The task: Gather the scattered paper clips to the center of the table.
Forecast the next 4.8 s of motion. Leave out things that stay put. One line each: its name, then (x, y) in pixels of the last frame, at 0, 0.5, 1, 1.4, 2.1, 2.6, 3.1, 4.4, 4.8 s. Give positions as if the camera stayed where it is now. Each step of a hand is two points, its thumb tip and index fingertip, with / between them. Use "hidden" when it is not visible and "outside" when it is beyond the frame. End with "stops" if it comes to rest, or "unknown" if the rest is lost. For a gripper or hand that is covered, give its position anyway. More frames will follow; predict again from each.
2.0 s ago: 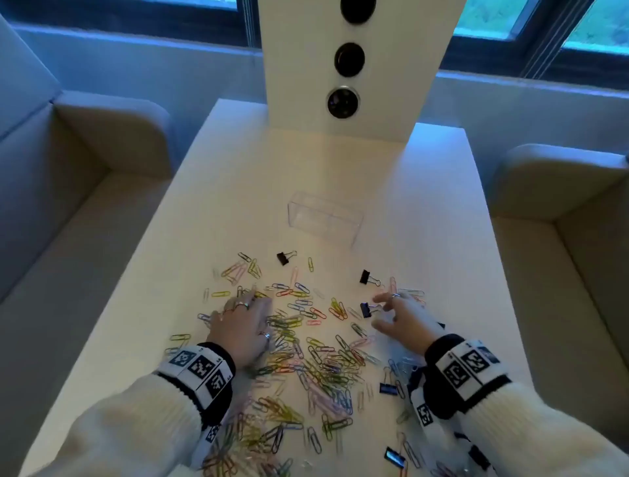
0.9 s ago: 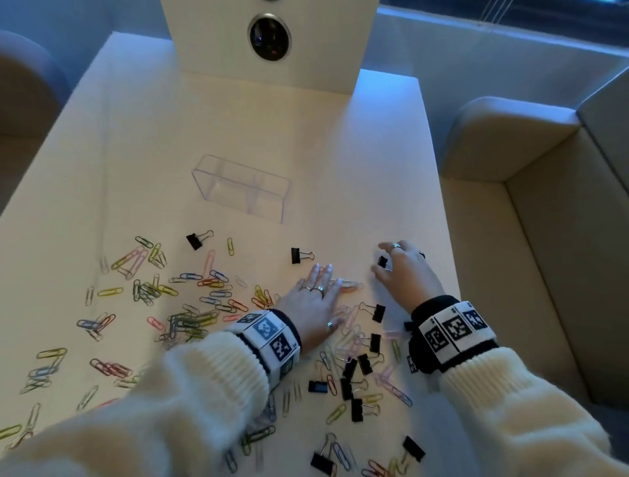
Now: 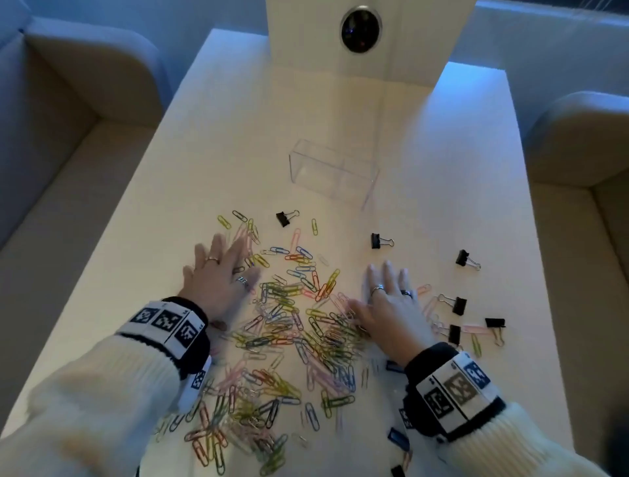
pile of colored paper clips: (285, 344) (288, 342) (295, 351) (291, 355) (309, 321) (305, 323) (294, 325) (289, 320) (290, 333)
left hand: (258, 269)/(241, 234) (279, 273)/(273, 235) (301, 254)/(294, 226) (252, 284)/(248, 251) (139, 438)/(107, 385) (222, 469)/(174, 374) (196, 423)/(144, 349) (274, 355)/(232, 301) (274, 306)/(250, 268)
right hand: (350, 298)/(371, 264) (360, 307)/(386, 274) (312, 266)/(320, 236) (299, 288)/(290, 266) outside/(245, 440) outside (299, 454)/(270, 405) (294, 349)/(316, 292) (288, 309)/(304, 277)

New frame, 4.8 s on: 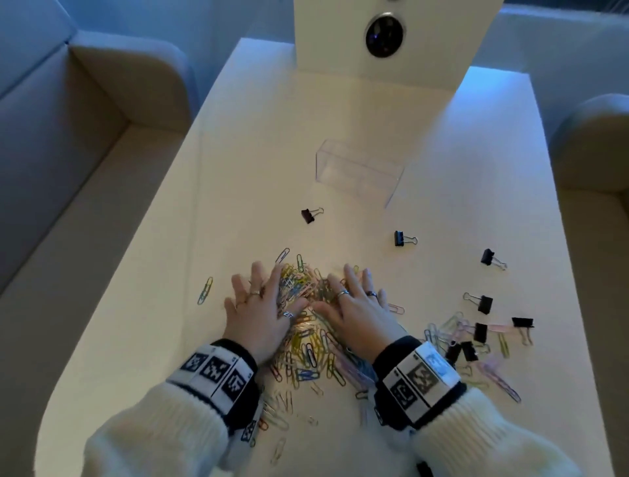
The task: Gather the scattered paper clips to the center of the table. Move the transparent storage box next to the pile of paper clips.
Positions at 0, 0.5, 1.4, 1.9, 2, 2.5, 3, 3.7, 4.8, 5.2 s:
transparent storage box: (359, 172) (359, 172) (368, 169) (308, 245) (289, 245) (221, 230) (149, 251) (217, 216) (231, 226) (236, 227)
pile of colored paper clips: (310, 329) (302, 337) (294, 339) (294, 339) (294, 339) (294, 339) (299, 343) (298, 347) (241, 348) (241, 348)
small bunch of colored paper clips: hidden hidden hidden hidden hidden hidden hidden (294, 306) (265, 215) (266, 238)
left hand: (301, 297)/(277, 261) (295, 265)/(293, 250) (353, 168)/(360, 163) (277, 240)/(298, 246) (260, 236)/(282, 236) (212, 285)/(157, 215) (158, 284)/(106, 245) (212, 241)/(186, 202) (229, 252)/(220, 210) (228, 252)/(220, 211)
right hand: (315, 300)/(329, 270) (319, 304)/(318, 276) (417, 212)/(411, 205) (293, 204)/(284, 210) (279, 209)/(276, 194) (241, 200)/(272, 181) (236, 316)/(247, 273) (286, 305)/(284, 296) (272, 212)/(251, 204) (259, 215)/(242, 197)

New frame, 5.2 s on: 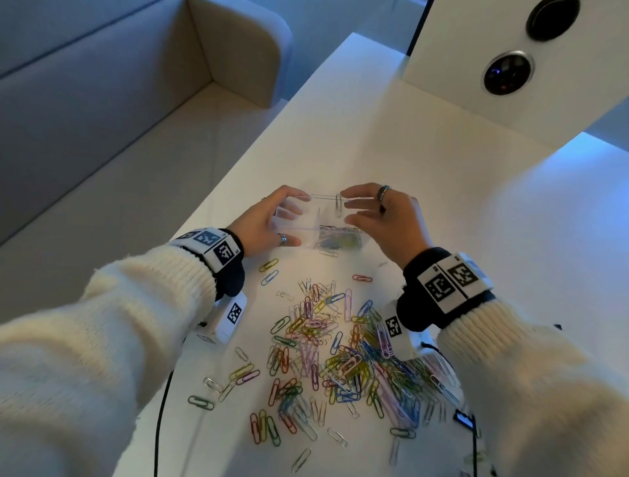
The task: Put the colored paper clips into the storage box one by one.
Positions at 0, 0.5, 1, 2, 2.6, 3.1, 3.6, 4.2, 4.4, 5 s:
transparent storage box: (318, 221) (324, 222) (324, 223) (323, 226) (323, 226) (323, 226) (323, 226) (327, 225) (325, 226) (318, 238)
pile of colored paper clips: (349, 359) (349, 359) (349, 359) (358, 385) (372, 367) (386, 361) (389, 372) (358, 359) (355, 361) (341, 361)
left hand: (300, 243)/(307, 201) (301, 242)/(306, 200) (301, 243)/(307, 200) (217, 432)/(223, 323) (295, 435)/(268, 369) (365, 359)/(342, 301) (381, 321)/(379, 282) (332, 238)/(337, 171) (322, 243)/(330, 184) (298, 245)/(317, 204)
right hand: (349, 218)/(342, 196) (337, 239)/(339, 233) (309, 282)/(309, 286) (278, 425)/(253, 353) outside/(307, 434) (369, 363)/(398, 322) (397, 303)/(396, 278) (378, 302)/(375, 292) (348, 317)/(360, 276) (350, 319)/(351, 314)

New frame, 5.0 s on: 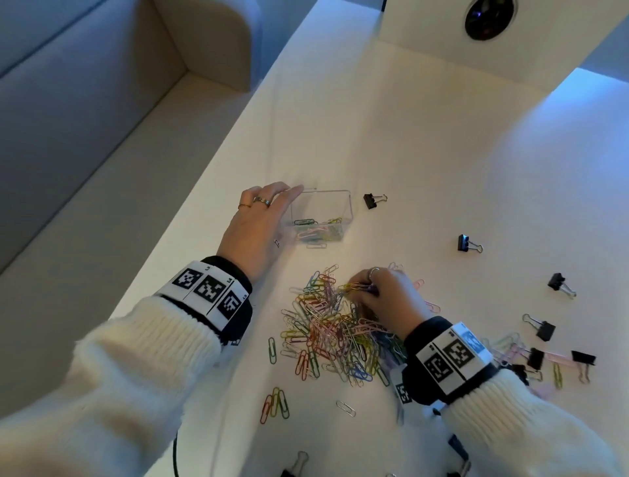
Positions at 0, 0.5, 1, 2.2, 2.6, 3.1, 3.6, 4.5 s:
transparent storage box: (305, 216) (301, 221) (299, 221) (291, 204) (291, 205) stops
pile of colored paper clips: (336, 332) (336, 332) (336, 332) (343, 343) (336, 343) (347, 345) stops
small bunch of colored paper clips: (358, 287) (316, 192) (306, 221) (306, 221) (306, 221) (306, 221) (306, 221) hidden
small bunch of colored paper clips: hidden hidden hidden hidden hidden (363, 294) (330, 184) (306, 215)
left hand: (283, 226)/(298, 182) (272, 235)/(294, 190) (267, 238)/(293, 188) (271, 221)/(279, 172) (270, 224)/(279, 173) (267, 225)/(280, 174) stops
right hand: (346, 292)/(347, 287) (314, 192)/(312, 186) (313, 247)/(304, 212) (327, 287)/(331, 250) (332, 350)/(318, 309) (345, 304)/(344, 299) (318, 190)/(313, 182) (307, 212)/(301, 207)

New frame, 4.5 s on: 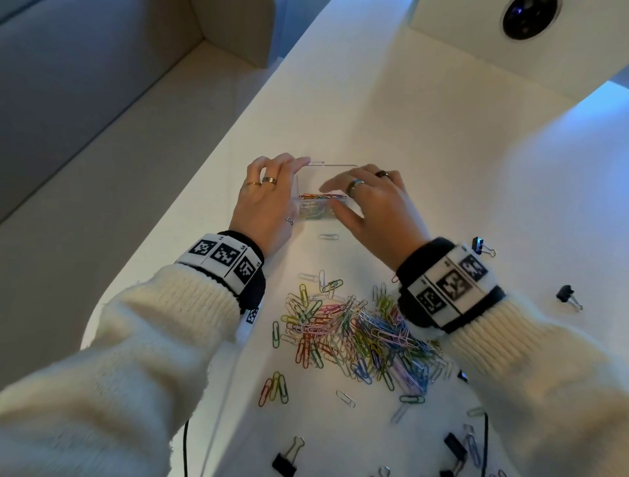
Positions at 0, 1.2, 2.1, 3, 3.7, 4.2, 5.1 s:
small bunch of colored paper clips: hidden hidden (382, 305) (335, 170) (323, 196) stops
right hand: (329, 197)/(322, 191) (385, 289)/(391, 262) (364, 313)/(364, 301) (332, 165)/(334, 157) (323, 197)/(323, 170) (334, 195)/(314, 182) (369, 261)/(363, 257)

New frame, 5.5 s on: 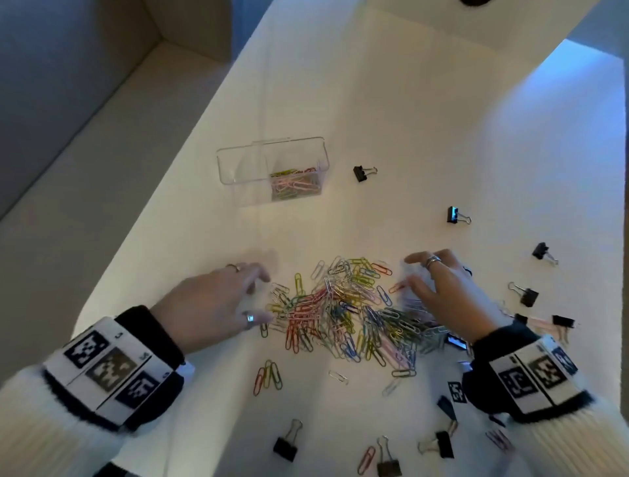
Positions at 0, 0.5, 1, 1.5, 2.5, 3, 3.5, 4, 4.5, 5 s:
transparent storage box: (273, 171) (273, 171) (273, 171) (280, 172) (277, 189) (280, 191) (281, 185) stops
pile of colored paper clips: (344, 315) (351, 318) (336, 324) (330, 324) (330, 324) (330, 324) (321, 328) (328, 329) (339, 328) (339, 328)
small bunch of colored paper clips: hidden hidden hidden (342, 289) (285, 193) (293, 195) (293, 195) (293, 195) (293, 195) hidden
small bunch of colored paper clips: hidden hidden hidden hidden hidden hidden hidden (327, 308) (342, 263) (308, 176)
left hand: (276, 316)/(274, 274) (310, 291)/(303, 248) (291, 213)/(310, 182) (292, 182)/(279, 133) (291, 200)/(282, 159) (273, 202)/(283, 160) (280, 200)/(282, 154) (274, 202)/(281, 154) stops
right hand: (407, 276)/(401, 268) (380, 274)/(387, 251) (324, 327)/(326, 274) (335, 289)/(330, 286) (289, 183)/(283, 179) (298, 212)/(295, 197) (310, 331)/(292, 289) (314, 322)/(307, 299) (330, 267)/(329, 262) (311, 173)/(302, 164)

